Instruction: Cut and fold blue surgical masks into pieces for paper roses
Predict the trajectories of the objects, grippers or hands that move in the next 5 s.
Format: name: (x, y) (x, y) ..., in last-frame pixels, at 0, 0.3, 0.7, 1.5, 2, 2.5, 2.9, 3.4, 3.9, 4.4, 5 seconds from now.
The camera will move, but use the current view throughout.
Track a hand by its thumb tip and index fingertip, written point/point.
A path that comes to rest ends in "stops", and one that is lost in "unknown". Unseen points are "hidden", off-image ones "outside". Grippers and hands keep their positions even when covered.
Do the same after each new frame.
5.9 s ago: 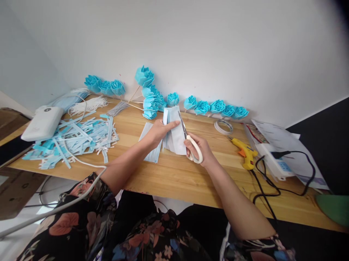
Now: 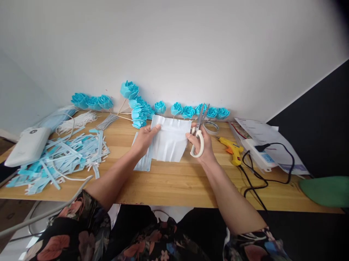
white-handled scissors: (197, 132) (196, 133) (193, 134) (191, 135) (190, 136) (199, 133) (200, 132) (196, 134) stops
pleated pale blue surgical mask: (170, 138) (169, 137) (170, 133) (168, 124) (168, 122) (172, 130) (173, 131) (171, 137) (171, 136) (170, 137) (174, 134)
left hand: (163, 125)/(162, 131) (162, 125)/(161, 130) (161, 124)/(164, 125) (161, 126)/(160, 121) (155, 120)/(156, 126) (163, 124)/(162, 131) (163, 126)/(162, 135) (161, 125)/(161, 132) (158, 122)/(160, 130) (158, 122)/(159, 129) (161, 123)/(170, 122)
right hand: (186, 134)/(190, 127) (186, 134)/(188, 127) (182, 136)/(186, 128) (181, 138)/(183, 130) (179, 138)/(181, 131) (189, 131)/(189, 129) (189, 133)/(191, 129) (185, 135)/(188, 128) (185, 135)/(188, 130) stops

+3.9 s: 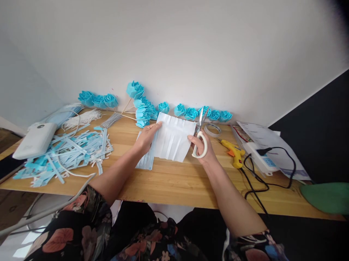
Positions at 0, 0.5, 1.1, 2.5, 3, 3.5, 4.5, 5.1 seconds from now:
white-handled scissors: (198, 134) (198, 134) (199, 135) (198, 135) (193, 136) (197, 133) (185, 143) (186, 139)
pleated pale blue surgical mask: (174, 136) (174, 136) (178, 134) (175, 128) (171, 130) (164, 125) (149, 115) (159, 120)
left hand: (163, 122)/(164, 129) (162, 122)/(162, 129) (165, 123)/(173, 123) (173, 139)/(181, 131) (185, 153)/(185, 140) unknown
right hand: (188, 136)/(191, 130) (188, 136)/(192, 132) (188, 135)/(190, 133) (189, 133)/(193, 130) (183, 137)/(186, 131) (189, 132)/(191, 126) (179, 143)/(172, 138) (179, 138)/(176, 135)

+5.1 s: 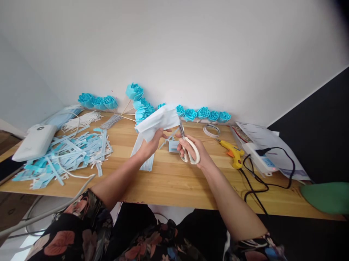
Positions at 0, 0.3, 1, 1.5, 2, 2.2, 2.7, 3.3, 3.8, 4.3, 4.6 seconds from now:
left hand: (164, 128)/(168, 134) (166, 127)/(168, 129) (165, 129)/(165, 136) (169, 130)/(166, 138) (169, 130)/(166, 139) (169, 130)/(166, 139) (169, 130)/(166, 138) (170, 132)/(166, 140) (172, 134)/(167, 142) (172, 134)/(167, 142) (169, 130)/(167, 139)
right hand: (178, 139)/(175, 136) (177, 141)/(174, 138) (176, 141)/(172, 139) (177, 141)/(172, 139) (177, 141)/(173, 139) (178, 140)/(173, 139) (177, 141)/(173, 139) (179, 140)/(176, 143) (179, 139)/(180, 146) (178, 139)/(181, 147) (178, 140)/(179, 145)

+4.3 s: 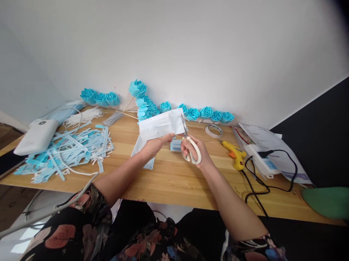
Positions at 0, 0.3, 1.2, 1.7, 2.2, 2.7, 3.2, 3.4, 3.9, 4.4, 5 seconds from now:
right hand: (182, 138)/(184, 146) (181, 139)/(181, 144) (184, 137)/(184, 144) (183, 137)/(185, 146) (188, 137)/(183, 136) (183, 139)/(180, 137) (179, 141)/(180, 141) (179, 142)/(182, 145) (178, 142)/(182, 144) (183, 139)/(179, 139) (185, 139)/(181, 142)

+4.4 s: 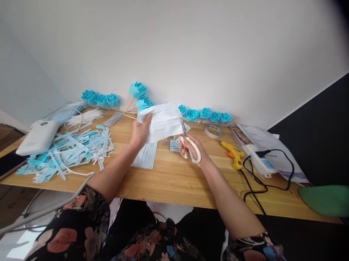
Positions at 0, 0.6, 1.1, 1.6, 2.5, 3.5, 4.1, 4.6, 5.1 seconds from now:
white-handled scissors: (186, 138) (187, 139) (186, 139) (187, 139) (187, 139) (190, 139) (186, 144) (184, 146) (182, 144)
pleated pale blue surgical mask: (162, 122) (164, 125) (164, 128) (165, 127) (164, 124) (170, 128) (162, 133) (164, 131) (161, 125)
left hand: (153, 113)/(152, 111) (157, 116)/(156, 117) (159, 117)/(158, 118) (161, 121)/(157, 121) (159, 119)/(156, 121) (163, 123)/(165, 119) (147, 116)/(153, 116) (163, 125)/(160, 126) (157, 117)/(155, 122)
right hand: (183, 139)/(178, 139) (184, 139)/(181, 142) (184, 139)/(180, 143) (184, 139)/(182, 144) (184, 139)/(181, 143) (182, 138)/(185, 141) (178, 146)/(181, 148) (176, 149)/(178, 150) (177, 145)/(174, 146)

